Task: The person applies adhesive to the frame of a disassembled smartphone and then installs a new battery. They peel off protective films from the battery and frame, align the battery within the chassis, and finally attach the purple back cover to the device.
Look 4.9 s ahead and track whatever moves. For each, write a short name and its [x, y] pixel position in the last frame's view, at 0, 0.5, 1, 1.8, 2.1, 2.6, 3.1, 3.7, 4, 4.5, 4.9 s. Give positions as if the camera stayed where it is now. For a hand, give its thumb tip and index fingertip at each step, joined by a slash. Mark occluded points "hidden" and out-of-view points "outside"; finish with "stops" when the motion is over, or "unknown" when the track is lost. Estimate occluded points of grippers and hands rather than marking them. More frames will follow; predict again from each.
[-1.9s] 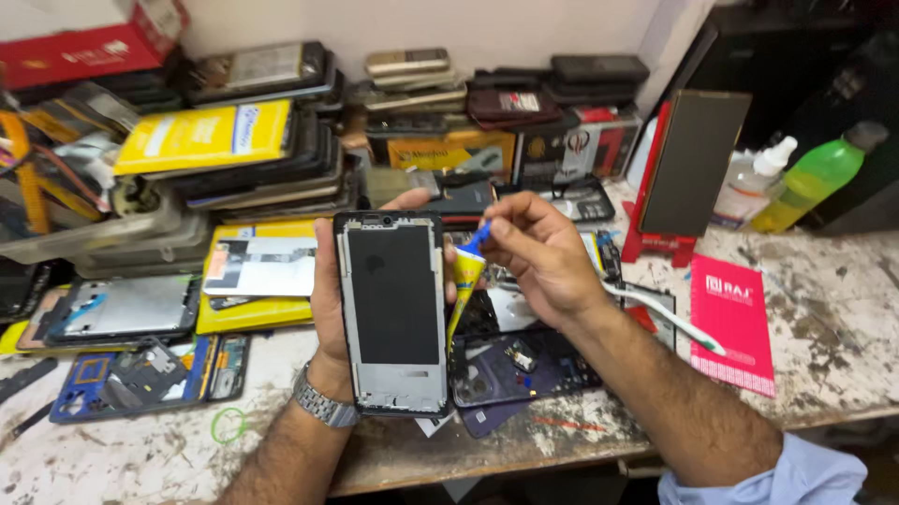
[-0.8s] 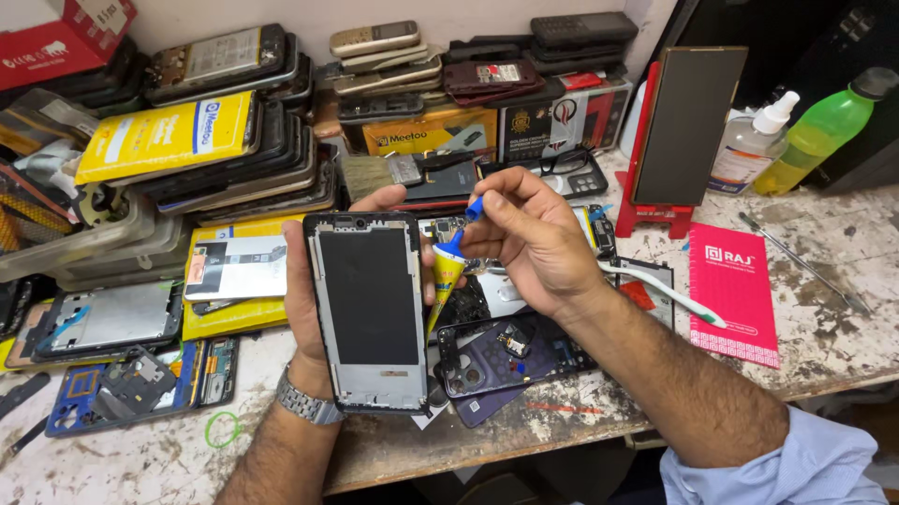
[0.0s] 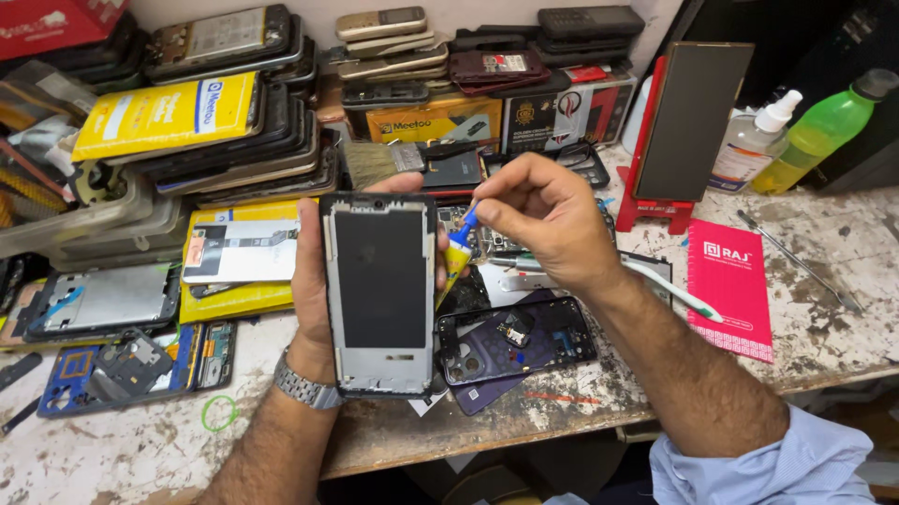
smartphone chassis frame: [379, 295] [376, 283] [178, 279] [310, 238] [322, 240] [282, 235] [301, 265] [296, 249] [267, 245] [364, 262] [97, 242]
yellow glue tube: [454, 264] [436, 246] [354, 274] [272, 381] stops
blue glue cap: [472, 217] [453, 185] [356, 198] [240, 346] stops
left hand: [296, 198]/[419, 178] [279, 197]/[393, 159] [101, 225]/[236, 165] [208, 239]/[309, 189] [222, 228]/[321, 192] [197, 239]/[274, 198] [279, 257]/[316, 237] [216, 231]/[273, 187] [142, 238]/[236, 186] [251, 200]/[370, 186] outside
right hand: [486, 208]/[488, 195] [445, 256]/[456, 166] [363, 270]/[349, 220] [546, 384]/[538, 347] [724, 343]/[731, 326] [732, 399]/[732, 351] [801, 307]/[833, 271] [745, 279]/[799, 216] [798, 265]/[817, 251] [626, 174]/[631, 169] [334, 277]/[305, 220]

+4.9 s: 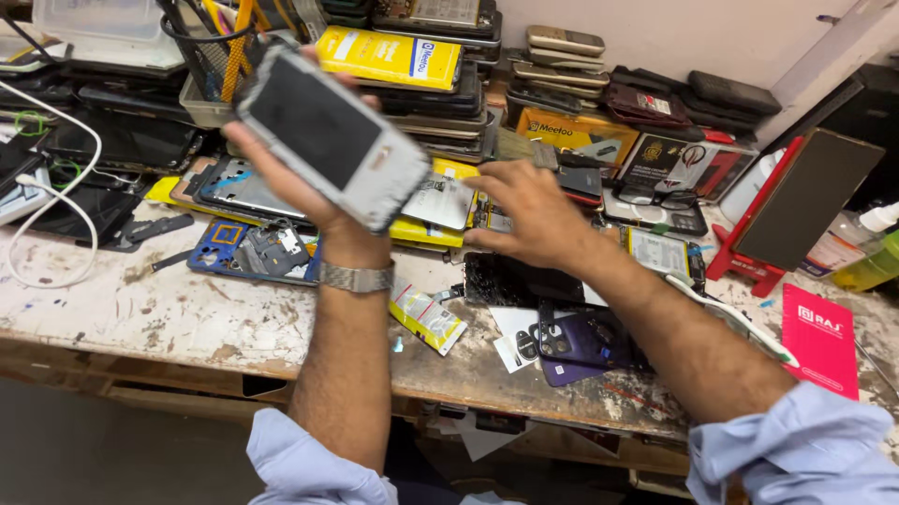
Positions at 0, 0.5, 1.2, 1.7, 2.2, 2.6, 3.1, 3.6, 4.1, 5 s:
smartphone chassis frame: [332, 135] [295, 146] [308, 142] [354, 142] [517, 207] [530, 211] [541, 213] [534, 195] [535, 194] [573, 212]
replacement display panel: [441, 199] [410, 184] [468, 121] [592, 77] [747, 178] [761, 163] [708, 177] [659, 200] [653, 206] [602, 222]
blue protective film strip: hidden hidden hidden [560, 142] [585, 177] [604, 202] [625, 232] [595, 246] [596, 252] hidden
left hand: [221, 128]/[293, 57] [187, 146]/[240, 66] [195, 142]/[262, 64] [235, 125]/[325, 64] [456, 144]/[538, 149] [470, 149]/[543, 155] [484, 153]/[551, 157] [491, 155]/[516, 145] [496, 158]/[510, 132] [574, 205]/[540, 156]
right hand: [472, 237]/[468, 181] [449, 212]/[457, 152] [461, 177]/[491, 60] [578, 134]/[588, 57] [726, 196]/[693, 160] [697, 244]/[719, 176] [652, 276]/[664, 210] [629, 298]/[637, 224] [629, 301]/[636, 225] [615, 300]/[624, 219]

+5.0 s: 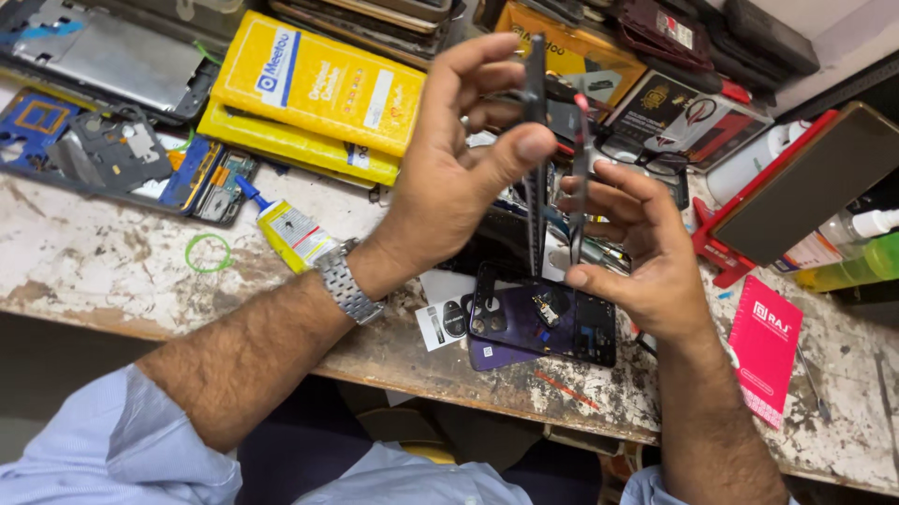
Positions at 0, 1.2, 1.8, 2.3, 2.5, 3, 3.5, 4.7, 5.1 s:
smartphone chassis frame: [537, 154] [537, 165] [547, 180] [543, 188] [539, 185] [536, 188] [553, 179] [558, 194] [558, 193]
replacement display panel: [579, 189] [575, 165] [571, 181] [554, 189] [549, 186] [546, 190] [563, 190] [553, 205] [553, 204]
left hand: [539, 146]/[503, 54] [560, 171]/[520, 77] [562, 183]/[527, 95] [561, 185]/[528, 90] [558, 182]/[526, 92] [559, 181]/[528, 92] [556, 194]/[535, 97] [542, 151]/[558, 119] [541, 144]/[558, 119]
right hand: [570, 280]/[603, 169] [553, 263]/[590, 156] [546, 271]/[587, 167] [535, 280]/[564, 185] [533, 284]/[562, 185] [528, 281]/[558, 184] [526, 288]/[567, 188] [534, 239]/[552, 210] [533, 241]/[552, 210]

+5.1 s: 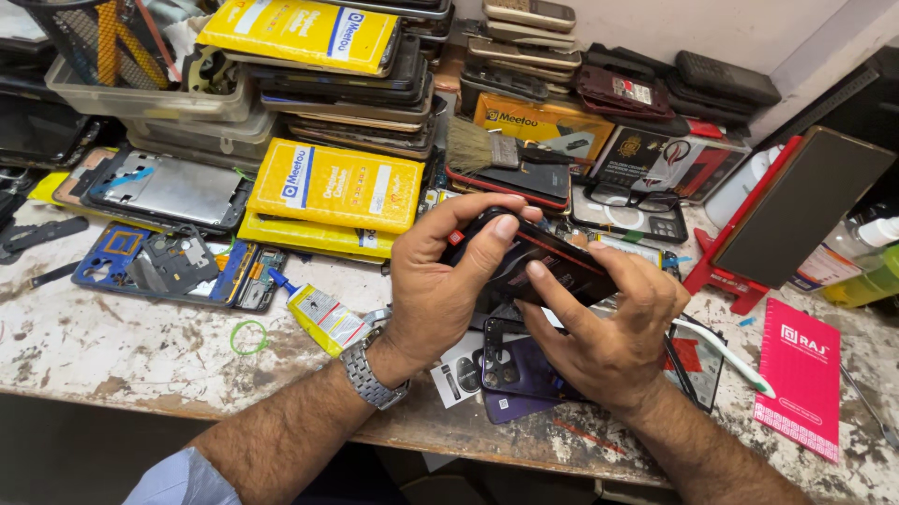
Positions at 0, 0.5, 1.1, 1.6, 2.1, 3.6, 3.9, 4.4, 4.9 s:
smartphone chassis frame: [534, 260] [532, 253] [558, 245] [534, 265] [548, 265] [508, 271] [498, 262] [494, 259] [501, 285]
left hand: [505, 225]/[517, 203] [505, 220]/[521, 178] [476, 187]/[508, 165] [503, 241]/[575, 212] [501, 293]/[549, 201] [513, 232]/[543, 226] [494, 217]/[532, 209] [489, 212]/[530, 211] [498, 230]/[529, 213]
right hand: [528, 301]/[532, 274] [525, 311]/[539, 257] [599, 314]/[556, 241] [622, 272]/[521, 275] [627, 277]/[524, 275] [556, 311]/[529, 300] [530, 343]/[527, 334] [520, 343]/[515, 308] [512, 350]/[518, 337]

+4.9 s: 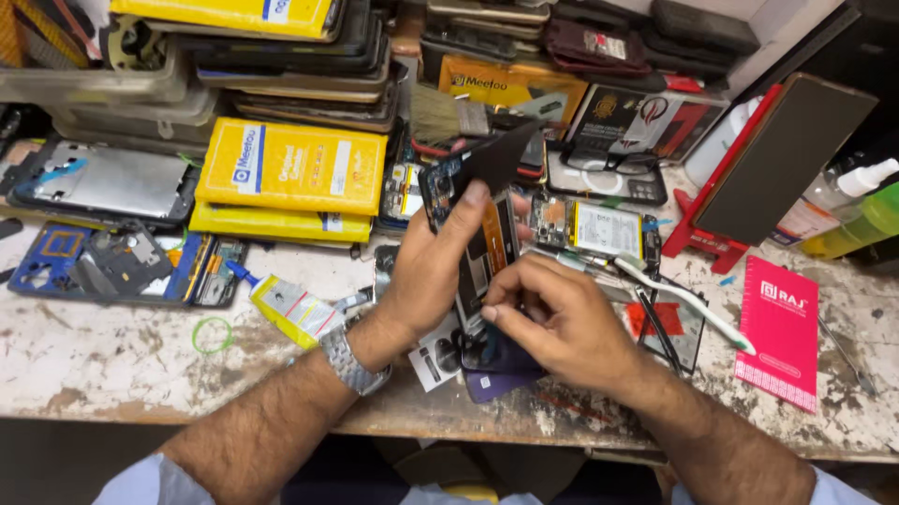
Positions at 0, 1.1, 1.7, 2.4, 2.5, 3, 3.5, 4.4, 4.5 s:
smartphone chassis frame: [478, 245] [442, 196] [439, 200] [451, 216] [455, 216] [453, 218] [454, 217] [429, 194] [426, 189]
left hand: [472, 185]/[506, 165] [391, 113]/[463, 99] [397, 129]/[477, 139] [422, 154]/[489, 167] [426, 151]/[486, 164] [431, 155]/[491, 164] [431, 154]/[484, 160] [375, 107]/[479, 138] [364, 107]/[469, 138]
right hand: [490, 314]/[497, 300] [880, 154]/[880, 152] [446, 286]/[485, 248] [441, 228]/[445, 194] [442, 230]/[439, 197] [444, 226]/[442, 193] [442, 229]/[436, 198] [459, 249]/[492, 131] [451, 264]/[485, 136]

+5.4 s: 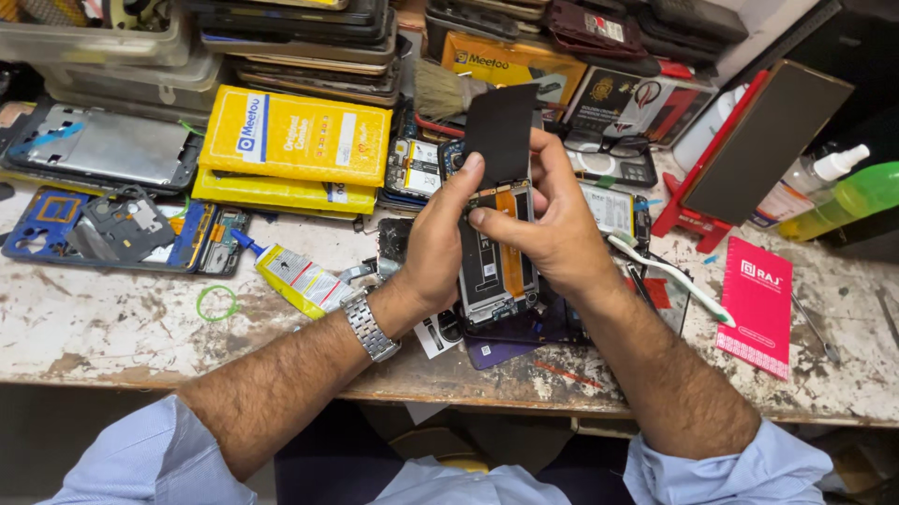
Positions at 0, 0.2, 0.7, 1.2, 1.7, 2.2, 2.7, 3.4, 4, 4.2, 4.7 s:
smartphone chassis frame: [492, 231] [498, 237] [496, 230] [499, 240] [504, 224] [444, 177] [408, 154] [428, 161] stops
blue protective film strip: hidden hidden hidden hidden hidden [750, 250] hidden hidden hidden [695, 323] [674, 327]
red plastic film: [655, 293] [655, 293] [655, 293] [655, 293] [655, 293] [655, 293] [655, 293] [651, 287] [612, 271] [603, 298] [603, 298]
black tweezers: [642, 288] [642, 288] [642, 288] [642, 288] [642, 288] [642, 288] [642, 288] [633, 305] [640, 308] stops
white and green toothbrush: [674, 274] [674, 274] [674, 274] [674, 274] [674, 274] [674, 274] [674, 274] [687, 257] stops
left hand: [470, 162]/[525, 177] [477, 165]/[522, 175] [472, 157]/[523, 169] [474, 169]/[518, 178] [482, 138]/[554, 172] [427, 110]/[470, 131] [347, 111]/[422, 124] [385, 103]/[446, 121] [398, 101]/[448, 108] [403, 102]/[452, 116] [403, 104]/[458, 108]
right hand: [478, 219]/[505, 134] [480, 215]/[507, 138] [488, 204]/[507, 134] [487, 214]/[503, 143] [521, 168]/[516, 148] [721, 146]/[715, 143] [774, 314]/[776, 308] [648, 295]/[698, 272] [678, 264]/[729, 224] [717, 283]/[741, 274] [686, 302]/[716, 275]

